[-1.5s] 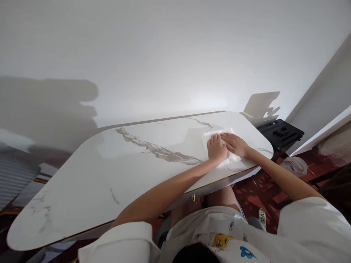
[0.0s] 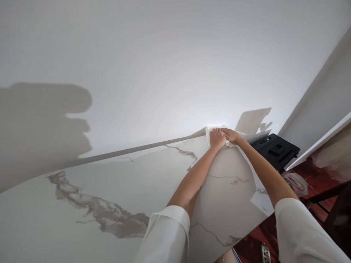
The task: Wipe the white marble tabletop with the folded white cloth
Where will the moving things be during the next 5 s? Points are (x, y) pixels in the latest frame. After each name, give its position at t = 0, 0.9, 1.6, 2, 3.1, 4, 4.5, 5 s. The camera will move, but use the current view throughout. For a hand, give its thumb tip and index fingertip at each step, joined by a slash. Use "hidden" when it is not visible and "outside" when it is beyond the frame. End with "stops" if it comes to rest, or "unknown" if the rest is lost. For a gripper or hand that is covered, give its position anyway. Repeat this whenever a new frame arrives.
folded white cloth: (219, 137) (246, 189) outside outside (68, 188) outside (74, 187) (102, 175)
left hand: (222, 134)/(222, 130) (249, 190)/(243, 171) outside outside (56, 186)/(76, 173) outside/(39, 256) (74, 182)/(86, 173) (100, 170)/(111, 160)
right hand: (222, 135)/(218, 130) (250, 188)/(239, 174) outside outside (60, 193)/(69, 175) outside (81, 186)/(77, 174) (101, 175)/(104, 161)

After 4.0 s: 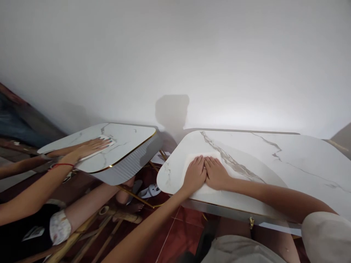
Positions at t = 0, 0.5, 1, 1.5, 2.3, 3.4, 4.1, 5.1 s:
folded white cloth: (204, 172) (209, 138) (218, 137) (208, 165) (230, 148) (238, 149) (267, 171) (257, 140)
left hand: (203, 167)/(205, 157) (211, 135)/(213, 133) (219, 134)/(222, 131) (207, 161)/(211, 152) (228, 143)/(232, 139) (237, 149)/(238, 144) (264, 164)/(267, 160) (256, 136)/(259, 135)
right hand: (205, 172)/(202, 159) (212, 138)/(210, 132) (219, 137)/(219, 130) (208, 166)/(209, 154) (231, 148)/(230, 140) (240, 151)/(238, 142) (273, 170)/(269, 159) (260, 139)/(258, 133)

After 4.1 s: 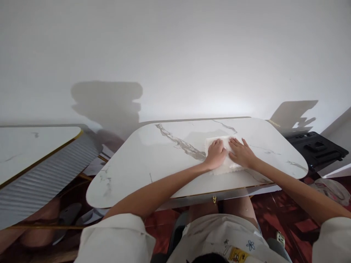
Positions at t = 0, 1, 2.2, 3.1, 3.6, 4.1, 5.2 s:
folded white cloth: (225, 154) (217, 127) (235, 144) (230, 124) (238, 149) (263, 154) (248, 130)
left hand: (223, 148)/(225, 144) (216, 124)/(219, 122) (234, 139)/(236, 133) (231, 122)/(232, 120) (239, 145)/(241, 137) (265, 149)/(261, 140) (250, 127)/(250, 123)
right hand: (229, 152)/(227, 143) (220, 125)/(218, 120) (239, 141)/(234, 134) (234, 123)/(230, 118) (244, 146)/(239, 137) (268, 150)/(261, 141) (251, 129)/(249, 123)

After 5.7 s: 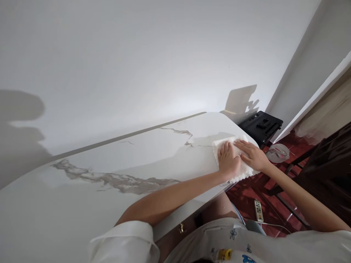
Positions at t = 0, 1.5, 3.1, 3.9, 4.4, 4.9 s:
folded white cloth: (235, 158) (193, 128) (178, 148) outside (41, 179) (25, 197)
left hand: (236, 155)/(231, 141) (189, 127)/(192, 124) (174, 145)/(175, 138) outside (23, 177)/(44, 160) (4, 195)/(27, 175)
right hand: (239, 152)/(232, 143) (219, 196)/(215, 202) outside outside (26, 175)/(39, 161) (3, 197)/(20, 175)

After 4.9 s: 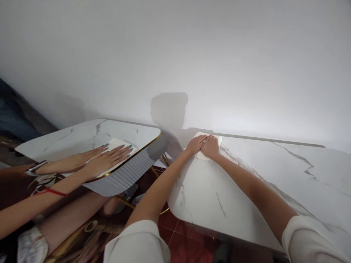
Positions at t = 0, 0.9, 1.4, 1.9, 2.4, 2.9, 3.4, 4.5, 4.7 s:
folded white cloth: (206, 146) (207, 191) (218, 145) (220, 138) (218, 160) (235, 206) (240, 154) (247, 178) (264, 201)
left hand: (203, 142)/(208, 137) (202, 182)/(206, 169) (217, 141)/(220, 136) (219, 134)/(223, 132) (215, 154)/(219, 148) (230, 193)/(233, 180) (239, 148)/(242, 146) (245, 169)/(248, 162) (258, 188)/(260, 176)
right hand: (205, 142)/(208, 135) (206, 185)/(206, 169) (218, 142)/(218, 135) (220, 135)/(221, 131) (217, 157)/(218, 147) (236, 198)/(230, 178) (242, 150)/(239, 142) (248, 173)/(244, 160) (266, 193)/(257, 176)

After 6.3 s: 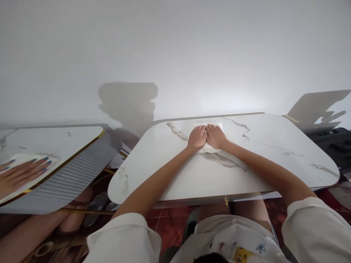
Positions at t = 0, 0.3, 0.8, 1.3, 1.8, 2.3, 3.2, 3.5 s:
folded white cloth: (207, 138) (212, 163) (234, 149) (223, 122) (222, 122) (227, 156) (239, 125) (236, 120)
left hand: (205, 131)/(208, 128) (208, 157)/(212, 147) (231, 142)/(233, 136) (222, 115)/(224, 116) (222, 117)/(225, 117) (227, 150)/(229, 140) (243, 119)/(243, 119) (239, 115)/(240, 116)
right hand: (206, 134)/(206, 126) (213, 159)/(210, 147) (234, 145)/(229, 135) (224, 118)/(221, 114) (224, 119)/(222, 114) (229, 153)/(225, 141) (244, 120)/(241, 116) (241, 116)/(239, 112)

